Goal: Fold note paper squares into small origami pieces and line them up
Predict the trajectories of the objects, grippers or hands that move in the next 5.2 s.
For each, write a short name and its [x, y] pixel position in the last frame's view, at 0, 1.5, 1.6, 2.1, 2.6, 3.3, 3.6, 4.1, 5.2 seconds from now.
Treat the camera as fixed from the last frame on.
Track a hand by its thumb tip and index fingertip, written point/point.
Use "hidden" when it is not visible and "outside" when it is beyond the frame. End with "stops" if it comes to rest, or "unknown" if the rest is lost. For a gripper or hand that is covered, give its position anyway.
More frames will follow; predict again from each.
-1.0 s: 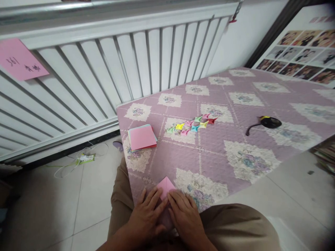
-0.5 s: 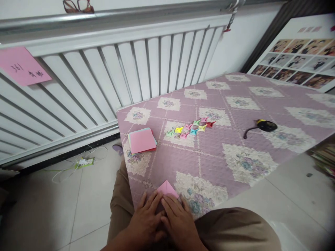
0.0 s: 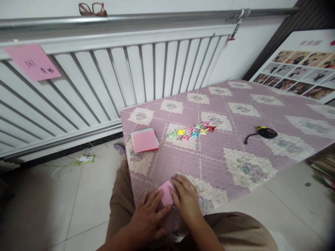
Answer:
left hand: [164, 234]/[171, 206] [166, 234]/[169, 205] [165, 221]/[166, 203] [166, 195]/[168, 196] [166, 198]/[165, 199] [168, 204]/[168, 199] [168, 206]/[168, 199] [169, 207]/[169, 199] [161, 221]/[169, 209]
right hand: [173, 189]/[172, 181] [173, 191]/[171, 192] [172, 191]/[171, 193] [173, 194]/[173, 198] [176, 198]/[172, 198] [174, 201]/[171, 198] [175, 201]/[171, 198] [176, 204]/[172, 197] [180, 198]/[179, 194]

